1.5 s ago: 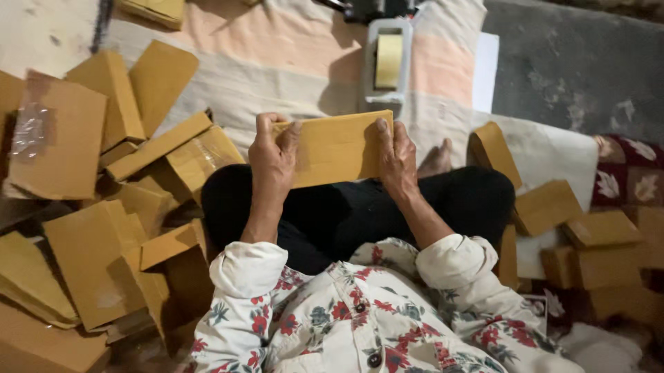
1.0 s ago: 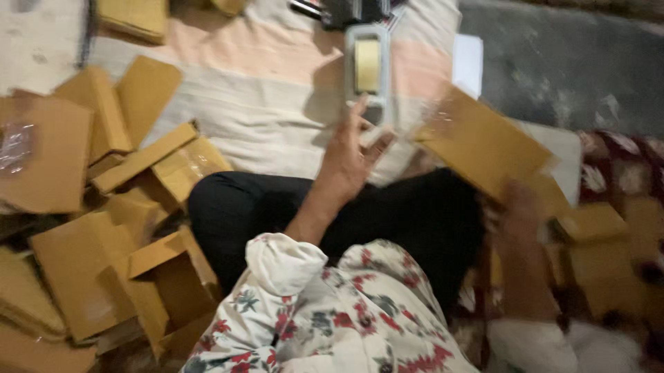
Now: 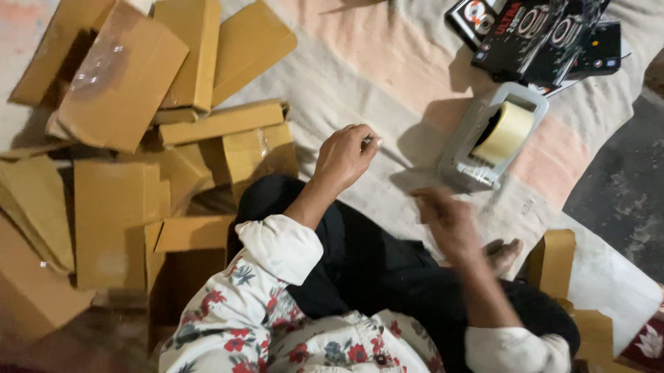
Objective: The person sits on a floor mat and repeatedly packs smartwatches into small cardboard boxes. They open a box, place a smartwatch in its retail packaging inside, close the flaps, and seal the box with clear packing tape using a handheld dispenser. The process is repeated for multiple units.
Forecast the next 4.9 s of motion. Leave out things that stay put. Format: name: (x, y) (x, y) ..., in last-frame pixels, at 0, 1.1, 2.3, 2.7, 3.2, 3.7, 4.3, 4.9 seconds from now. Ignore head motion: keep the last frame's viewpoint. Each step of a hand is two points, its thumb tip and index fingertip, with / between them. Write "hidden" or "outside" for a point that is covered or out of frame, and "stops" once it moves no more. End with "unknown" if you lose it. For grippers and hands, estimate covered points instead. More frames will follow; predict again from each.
small yellow-brown cardboard box: hidden outside (398, 119) (393, 139) (375, 134) (372, 114) (377, 117) (388, 113)
left hand: (379, 141)/(370, 141) outside (375, 136)/(380, 138) (346, 130)/(350, 136) (356, 106)/(361, 87) (366, 61)/(345, 58) (367, 88)/(368, 67) (372, 66)/(385, 55)
right hand: (421, 206)/(416, 196) (375, 187)/(377, 150) (423, 155)/(427, 143) (396, 174)/(428, 154) (393, 176)/(395, 174) (385, 176)/(382, 143) (372, 191)/(346, 165) (379, 177)/(365, 152)

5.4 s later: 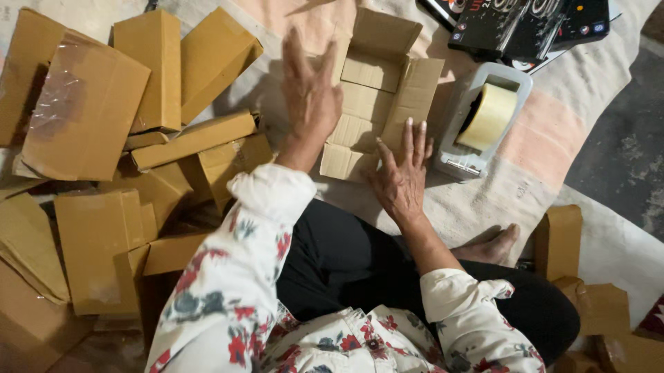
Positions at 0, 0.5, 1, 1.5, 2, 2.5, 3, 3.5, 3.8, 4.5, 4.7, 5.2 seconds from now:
small yellow-brown cardboard box: (373, 98) (374, 85) (344, 53) (299, 38) (298, 60) stops
black Ultra smartwatch box (lid): (488, 25) (488, 25) outside outside (376, 96) (385, 92) (361, 80) (349, 101) stops
white tray with smartwatch and orange strap: hidden hidden hidden hidden hidden hidden (397, 112) (400, 94) (403, 101) (380, 79) (388, 78) (431, 90)
left hand: (338, 88)/(331, 41) (372, 95)/(371, 69) (367, 105)/(366, 114) (330, 68)/(299, 34) (377, 90)/(371, 90) (382, 103)/(373, 106) (345, 80)/(336, 59) (382, 79)/(372, 88) (385, 86)/(380, 92) (360, 64)/(362, 64) (362, 69)/(365, 71) (341, 37)/(357, 31)
right hand: (368, 174)/(379, 143) (381, 157)/(387, 131) (457, 36)/outside (472, 13)/outside (405, 141)/(420, 111) (375, 138)/(383, 123) (406, 143)/(415, 129) (412, 127)/(418, 113) (415, 120)/(435, 102) (348, 166)/(358, 130) (374, 133)/(387, 107) (430, 114)/(427, 111)

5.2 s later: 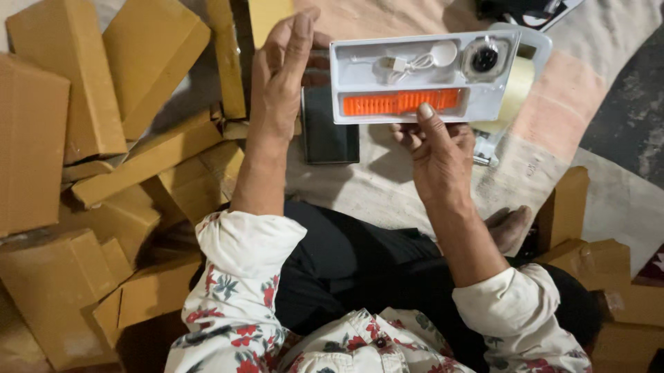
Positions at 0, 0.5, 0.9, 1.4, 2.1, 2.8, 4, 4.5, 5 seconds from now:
black Ultra smartwatch box (lid): (330, 112) (324, 84) (322, 94) (379, 122) (378, 118) (375, 105) (344, 103) stops
white tray with smartwatch and orange strap: (423, 79) (450, 80) (450, 85) (510, 64) (504, 74) (504, 70) (500, 63) stops
left hand: (301, 30)/(323, 11) (357, 116)/(316, 60) (362, 113)/(359, 102) (398, 114)/(376, 64) (382, 111)/(363, 76) (403, 119)/(385, 70) (365, 129)/(366, 58) stops
right hand: (424, 111)/(419, 103) (459, 109)/(451, 110) (465, 116)/(460, 111) (523, 106)/(508, 104) (522, 108)/(509, 101) (528, 109)/(517, 98) (509, 104)/(497, 96) stops

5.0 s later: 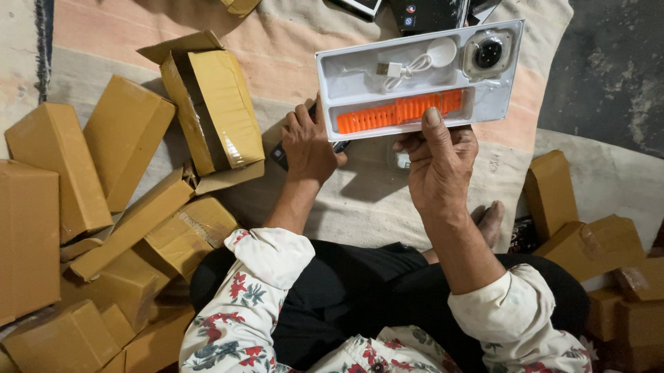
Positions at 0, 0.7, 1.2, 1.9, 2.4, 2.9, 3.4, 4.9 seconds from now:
small yellow-brown cardboard box: (213, 112) (213, 112) (213, 112) (213, 112) (203, 112) (303, 111) (305, 113) (325, 115)
black Ultra smartwatch box (lid): (306, 137) (304, 80) (348, 113) (337, 123) (322, 119) (291, 139) (297, 146) (273, 118)
white tray with smartwatch and orange strap: (419, 81) (459, 76) (405, 133) hidden hidden hidden hidden hidden
left hand: (338, 156)/(319, 92) (322, 130)/(272, 48) (360, 172)/(359, 82) (364, 169)/(339, 85) (262, 99)/(188, 88) (344, 128)/(339, 115) (346, 135)/(333, 102) (292, 131)/(280, 124)
right hand: (436, 115)/(427, 107) (469, 102)/(462, 104) (374, 147)/(371, 135) (374, 141)/(369, 122) (393, 127)/(384, 119) (410, 136)/(387, 133) (389, 149)/(372, 139) (322, 177)/(300, 156)

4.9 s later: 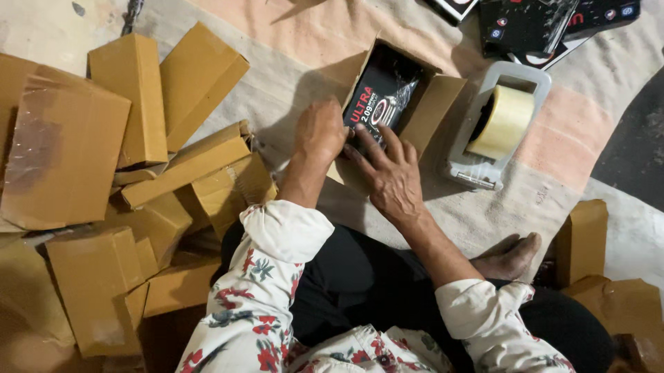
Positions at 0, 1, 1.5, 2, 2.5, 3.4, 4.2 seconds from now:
small yellow-brown cardboard box: (389, 116) (379, 128) (378, 124) (380, 113) (382, 112) (371, 123) (369, 109)
black Ultra smartwatch box (lid): (379, 100) (376, 127) (376, 127) (376, 127) hidden hidden hidden
left hand: (347, 126)/(336, 117) (324, 103)/(345, 49) (345, 104)/(354, 95) (385, 114)/(382, 91) (396, 140)/(379, 89) (431, 174)/(390, 100) (444, 172)/(392, 97)
right hand: (369, 174)/(354, 150) (410, 171)/(421, 122) (380, 173)/(414, 125) (376, 167)/(425, 124) (388, 168)/(391, 152) (474, 160)/(473, 166) (463, 204)/(456, 209)

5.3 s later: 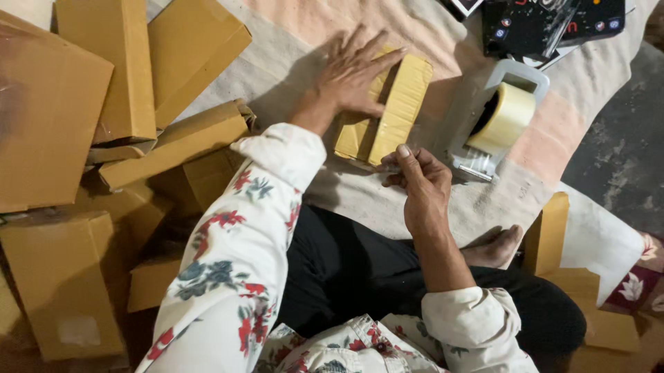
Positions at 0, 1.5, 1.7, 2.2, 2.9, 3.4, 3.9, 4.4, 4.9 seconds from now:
small yellow-brown cardboard box: (384, 108) (389, 132) (389, 132) (392, 135) (386, 134) (383, 139) (396, 122) (372, 87) (367, 86)
left hand: (378, 118)/(403, 47) (391, 124)/(367, 76) (391, 123)/(368, 76) (378, 85)/(366, 84) (380, 77)/(359, 82) (385, 93)/(360, 85) (384, 78)/(367, 56) (349, 60)/(318, 65) (359, 55)/(343, 33)
right hand: (405, 149)/(394, 158) (393, 142)/(387, 152) (396, 188)/(397, 210) (333, 159)/(370, 102) (337, 153)/(372, 105) (348, 191)/(383, 149) (440, 140)/(412, 125) (402, 50)/(412, 37) (385, 56)/(396, 49)

